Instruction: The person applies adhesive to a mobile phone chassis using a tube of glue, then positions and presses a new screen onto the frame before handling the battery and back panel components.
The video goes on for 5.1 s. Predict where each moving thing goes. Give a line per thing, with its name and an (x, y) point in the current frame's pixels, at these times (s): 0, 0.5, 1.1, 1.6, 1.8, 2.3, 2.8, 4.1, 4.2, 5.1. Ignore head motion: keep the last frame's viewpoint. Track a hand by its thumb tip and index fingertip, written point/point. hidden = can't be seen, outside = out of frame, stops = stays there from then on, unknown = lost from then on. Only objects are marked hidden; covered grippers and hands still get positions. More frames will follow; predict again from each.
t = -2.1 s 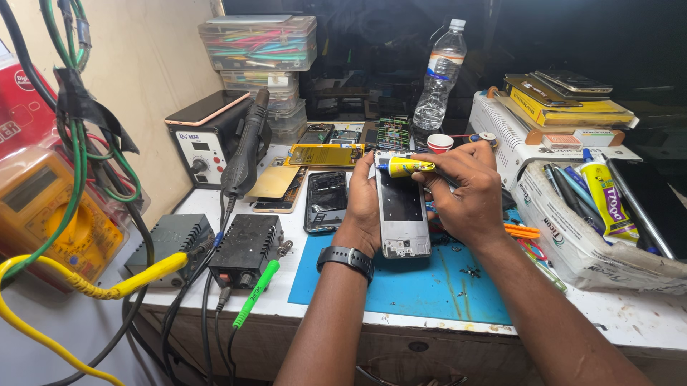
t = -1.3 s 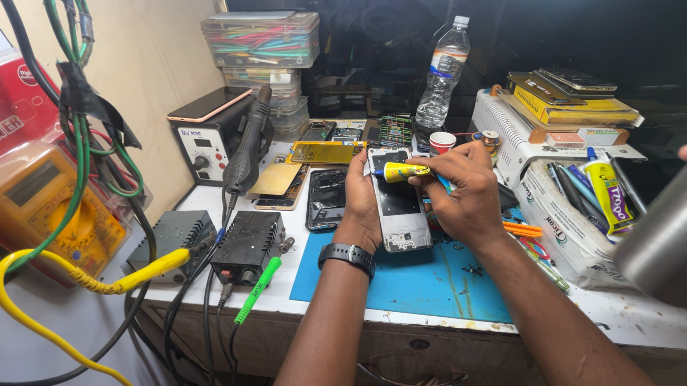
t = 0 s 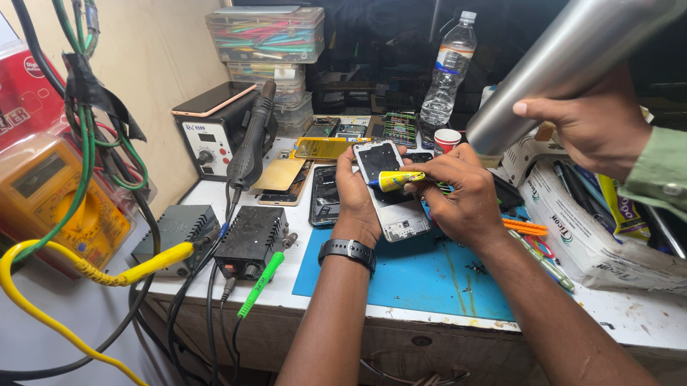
silver and black phone chassis: (391, 192) (386, 189) (381, 188) (378, 188) (378, 187) (375, 186) (374, 183) (370, 182) stops
small yellow glue tube: (395, 180) (393, 184) (392, 190) (393, 194) (394, 196) (395, 199) (398, 199) (400, 205) (399, 207) (404, 210)
left hand: (352, 147)/(402, 147) (344, 148)/(389, 141) (338, 149)/(386, 141) (335, 150)/(383, 142) (333, 150)/(382, 142) (331, 152)/(375, 140) stops
right hand: (425, 187)/(407, 166) (422, 190)/(403, 171) (419, 193)/(403, 176) (419, 197)/(403, 182) (421, 199)/(402, 183) (425, 202)/(401, 186) (423, 204)/(404, 184) (418, 209)/(404, 191) (419, 210)/(405, 191) (427, 213)/(408, 195)

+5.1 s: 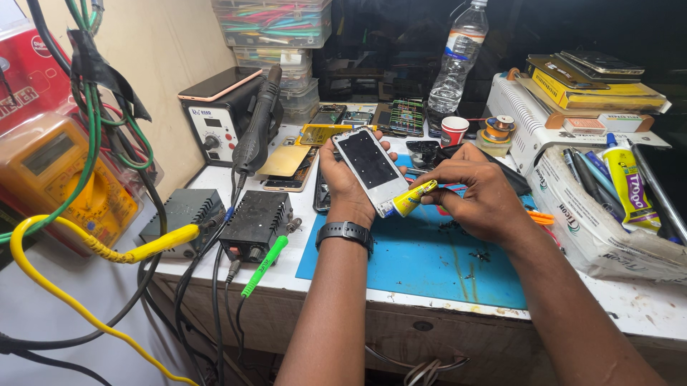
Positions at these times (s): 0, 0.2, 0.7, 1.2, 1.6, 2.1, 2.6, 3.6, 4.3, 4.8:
silver and black phone chassis: (374, 172) (374, 171) (376, 174) (394, 180) (400, 178) (418, 202) (397, 183) (402, 183) stops
small yellow glue tube: (410, 199) (411, 200) (441, 156) (488, 114) (470, 103) (459, 123) (429, 131) stops
left hand: (331, 140)/(378, 131) (331, 139)/(378, 132) (332, 139)/(381, 133) (349, 137)/(404, 135) (358, 131)/(414, 131) (394, 137)/(452, 159) (354, 137)/(405, 138) (362, 135)/(411, 136) stops
right hand: (433, 203)/(414, 184) (437, 202)/(415, 184) (454, 166)/(449, 148) (500, 123)/(493, 115) (476, 118)/(487, 106) (466, 134)/(475, 121) (435, 145)/(446, 126) (433, 147)/(443, 130) stops

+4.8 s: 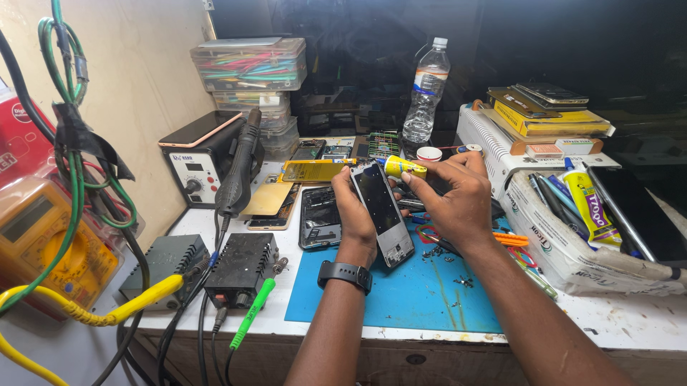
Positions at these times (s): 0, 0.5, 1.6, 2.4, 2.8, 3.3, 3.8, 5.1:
silver and black phone chassis: (381, 214) (383, 213) (387, 212) (386, 209) (382, 207) (379, 205) (372, 202) (354, 197)
small yellow glue tube: (401, 167) (402, 170) (403, 170) (399, 174) (396, 178) (394, 182) (391, 186) (388, 197)
left hand: (342, 170)/(388, 169) (345, 167)/(388, 171) (356, 163)/(389, 175) (352, 161)/(384, 169) (347, 161)/(379, 170) (339, 162)/(373, 166) (331, 161)/(363, 165) (308, 166)/(337, 164)
right hand: (409, 180)/(418, 165) (408, 182)/(418, 165) (409, 181)/(419, 164) (405, 186)/(415, 170) (401, 189)/(412, 174) (398, 192)/(410, 177) (397, 197)/(407, 180) (391, 208)/(403, 190)

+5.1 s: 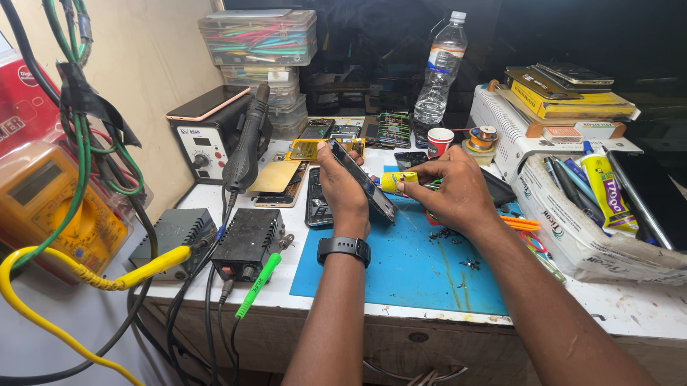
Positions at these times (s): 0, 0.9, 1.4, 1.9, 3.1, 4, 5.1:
silver and black phone chassis: (363, 180) (365, 181) (363, 180) (358, 180) (353, 180) (350, 179) (348, 179)
small yellow glue tube: (397, 181) (398, 180) (397, 181) (397, 184) (397, 189) (398, 192) (401, 196)
left hand: (317, 147)/(346, 146) (319, 147)/(351, 147) (317, 147)/(347, 145) (313, 147)/(343, 145) (307, 148)/(334, 146) (304, 150)/(330, 146) (303, 149)/(328, 147)

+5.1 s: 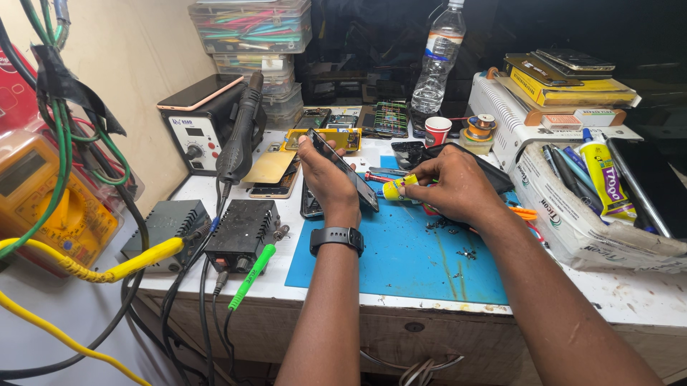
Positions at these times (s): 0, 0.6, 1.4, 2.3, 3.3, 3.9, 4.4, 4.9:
small yellow glue tube: (398, 188) (431, 157) (410, 206) (411, 207) (420, 199) (417, 201) (426, 192) (424, 193)
left hand: (299, 140)/(324, 137) (296, 147)/(339, 129) (302, 146)/(349, 123) stops
right hand: (405, 194)/(413, 178) (440, 162)/(443, 147) (431, 209)/(422, 195) (429, 209)/(422, 195) (434, 202)/(430, 186) (433, 204)/(429, 187) (438, 196)/(439, 180) (434, 198)/(439, 182)

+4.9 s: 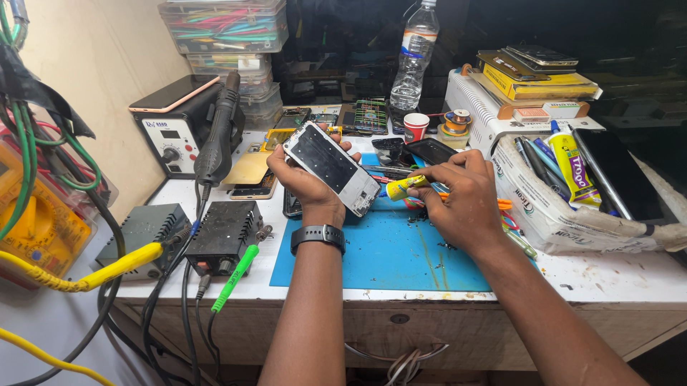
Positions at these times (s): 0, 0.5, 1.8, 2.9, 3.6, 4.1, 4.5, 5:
silver and black phone chassis: (332, 168) (332, 169) (353, 173) (369, 185) stops
small yellow glue tube: (404, 188) (409, 182) (366, 125) (405, 144) (399, 145) (399, 145) (400, 146) (403, 154)
small blue glue cap: hidden hidden hidden (441, 116) (429, 126) (425, 130) (425, 131) (425, 149)
left hand: (278, 147)/(324, 123) (277, 147)/(323, 123) (299, 146)/(346, 127) (328, 136)/(382, 136) (326, 138)/(378, 135) (325, 138)/(377, 135) (325, 138)/(377, 134) (331, 135)/(384, 140)
right hand: (414, 191)/(417, 176) (418, 187)/(424, 171) (403, 154)/(409, 152) (450, 106)/(438, 118) (439, 115)/(436, 126) (436, 116)/(434, 127) (436, 118)/(435, 128) (432, 130)/(436, 170)

